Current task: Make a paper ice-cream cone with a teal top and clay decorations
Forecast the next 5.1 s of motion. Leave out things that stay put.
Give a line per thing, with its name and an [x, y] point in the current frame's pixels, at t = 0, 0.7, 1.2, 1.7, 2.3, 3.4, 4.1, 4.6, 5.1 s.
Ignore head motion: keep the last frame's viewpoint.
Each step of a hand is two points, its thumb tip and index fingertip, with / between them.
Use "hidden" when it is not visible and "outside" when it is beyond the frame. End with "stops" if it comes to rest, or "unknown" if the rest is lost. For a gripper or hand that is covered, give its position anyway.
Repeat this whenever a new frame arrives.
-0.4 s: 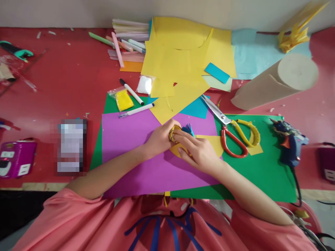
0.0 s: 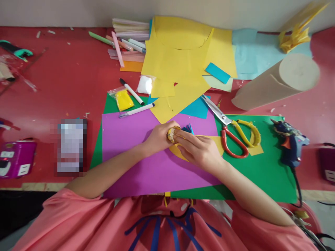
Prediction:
yellow paper cone with grid pattern: [172, 135] [172, 136] [174, 135] [171, 133] [172, 132] [168, 131] stops
dark blue hot glue gun: [291, 141] [291, 141] [291, 141] [291, 141] [291, 141] [291, 141] [303, 137] [254, 136] [201, 137]
left hand: [177, 136]/[177, 134] [176, 136]/[176, 134] [175, 136]/[179, 132] [176, 132]/[177, 132] [176, 136]/[180, 128] [181, 134]/[171, 129] [184, 134]/[172, 127] [183, 133]/[171, 128] [176, 133]/[171, 127]
right hand: [181, 145]/[176, 140] [179, 147]/[174, 144] [177, 146]/[172, 135] [176, 148]/[168, 137] [174, 149]/[166, 136] [211, 148]/[203, 140] [283, 149]/[295, 151] [231, 152]/[235, 145] [191, 146]/[189, 141]

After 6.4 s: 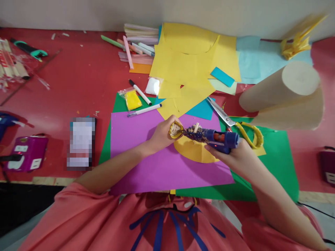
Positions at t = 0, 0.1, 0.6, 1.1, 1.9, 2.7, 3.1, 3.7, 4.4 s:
yellow paper cone with grid pattern: [175, 130] [176, 130] [176, 131] [175, 129] [176, 128] [177, 122] [178, 122] [180, 124] [171, 110]
dark blue hot glue gun: [214, 138] [211, 139] [210, 132] [210, 138] [214, 136] [307, 143] [298, 139] stops
left hand: [183, 134]/[179, 128] [182, 134]/[179, 129] [184, 133]/[177, 129] [182, 132]/[179, 126] [189, 132]/[180, 106] [184, 126]/[180, 115] [182, 128]/[179, 118] [182, 130]/[183, 121] [168, 118]/[170, 109]
right hand: [206, 146]/[208, 150] [205, 148]/[205, 150] [202, 142]/[203, 142] [204, 146]/[206, 147] [207, 143]/[211, 145] [301, 144]/[303, 155] [253, 136]/[252, 136] [193, 131]/[190, 113] [193, 132]/[191, 127]

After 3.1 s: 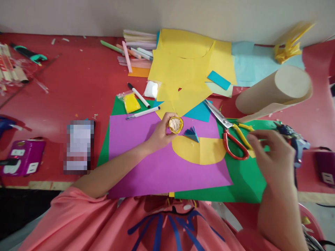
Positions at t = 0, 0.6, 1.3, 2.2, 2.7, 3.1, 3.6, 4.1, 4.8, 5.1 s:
yellow paper cone with grid pattern: [175, 125] [178, 127] [169, 113] [164, 103] stops
small folded teal paper piece: [192, 135] [192, 135] [191, 131] [190, 133] [185, 136] [184, 136] [186, 134] [189, 134] [188, 136] [184, 136]
left hand: [180, 130]/[177, 120] [180, 132]/[181, 123] [166, 120]/[168, 111] [187, 136]/[185, 128] [187, 134]/[183, 137] [188, 136]/[181, 138] [189, 138]/[185, 134] [187, 143]/[190, 127] [183, 135]/[182, 133] [182, 133]/[181, 135]
right hand: [249, 138]/[249, 138] [191, 133]/[188, 116] [191, 134]/[189, 129] [190, 134]/[191, 127] [190, 133]/[191, 137] [189, 133]/[191, 133] [189, 133]/[192, 133] [194, 130]/[194, 128] [190, 134]/[191, 135] [187, 139]/[188, 139]

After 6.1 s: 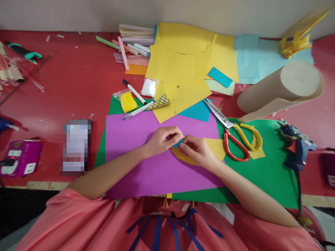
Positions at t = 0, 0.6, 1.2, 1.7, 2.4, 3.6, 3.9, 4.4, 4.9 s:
small folded teal paper piece: [179, 142] [183, 133] [185, 133] [187, 130] [186, 130] [189, 133] [189, 134] [192, 135] [188, 139]
left hand: [182, 135]/[178, 141] [182, 134]/[176, 138] [183, 135]/[180, 137] [182, 131]/[176, 139] [182, 140]/[183, 140] [186, 142]/[183, 141] [185, 139]/[181, 140] stops
right hand: [180, 143]/[184, 149] [184, 135]/[187, 139] [183, 136]/[187, 137] [188, 133]/[188, 127] [191, 129]/[188, 126] [188, 132]/[192, 137] [188, 135]/[191, 137] [187, 136]/[192, 136] [184, 141]/[187, 143]

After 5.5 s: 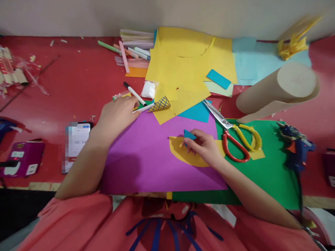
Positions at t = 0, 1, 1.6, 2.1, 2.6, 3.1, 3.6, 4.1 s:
small folded teal paper piece: [189, 135] [180, 142] [181, 141] [183, 141] [186, 142] [190, 134] stops
white marker with blue end: [144, 109] [188, 129] [186, 133] [187, 133] [184, 136] [185, 135] [182, 130] [181, 131]
left hand: [141, 109]/[139, 111] [182, 136]/[185, 129] [182, 135]/[182, 133] [182, 136]/[187, 135] [185, 134]/[184, 128] [187, 138]/[187, 132] stops
right hand: [183, 138]/[187, 142] [182, 139]/[182, 139] [183, 137]/[179, 137] [187, 133]/[184, 139] [185, 135]/[183, 138] [186, 134]/[189, 138] [188, 134]/[186, 133] [186, 136]/[185, 134]

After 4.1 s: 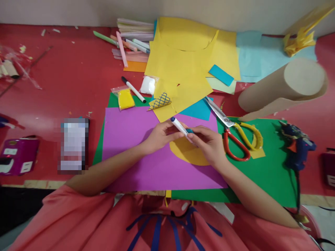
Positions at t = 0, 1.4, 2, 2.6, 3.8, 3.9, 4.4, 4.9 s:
small folded teal paper piece: [189, 130] [186, 132] [187, 133] [184, 132] [182, 133] [181, 133] [177, 132] [176, 134]
white marker with blue end: [182, 129] [182, 131] [183, 133] [180, 131] [173, 129] [172, 129] [171, 128] [189, 117]
left hand: [186, 134]/[186, 129] [190, 135]/[181, 131] [190, 138]/[183, 132] [187, 134]/[181, 130] [177, 130]/[175, 127] [177, 130]/[174, 127] [177, 129]/[175, 127] [184, 127]/[178, 123]
right hand: [187, 134]/[186, 132] [187, 138]/[183, 137] [188, 137]/[186, 140] [186, 137]/[182, 134] [184, 139]/[177, 128] [184, 139]/[176, 127] [184, 140]/[176, 128] [198, 126]/[195, 113]

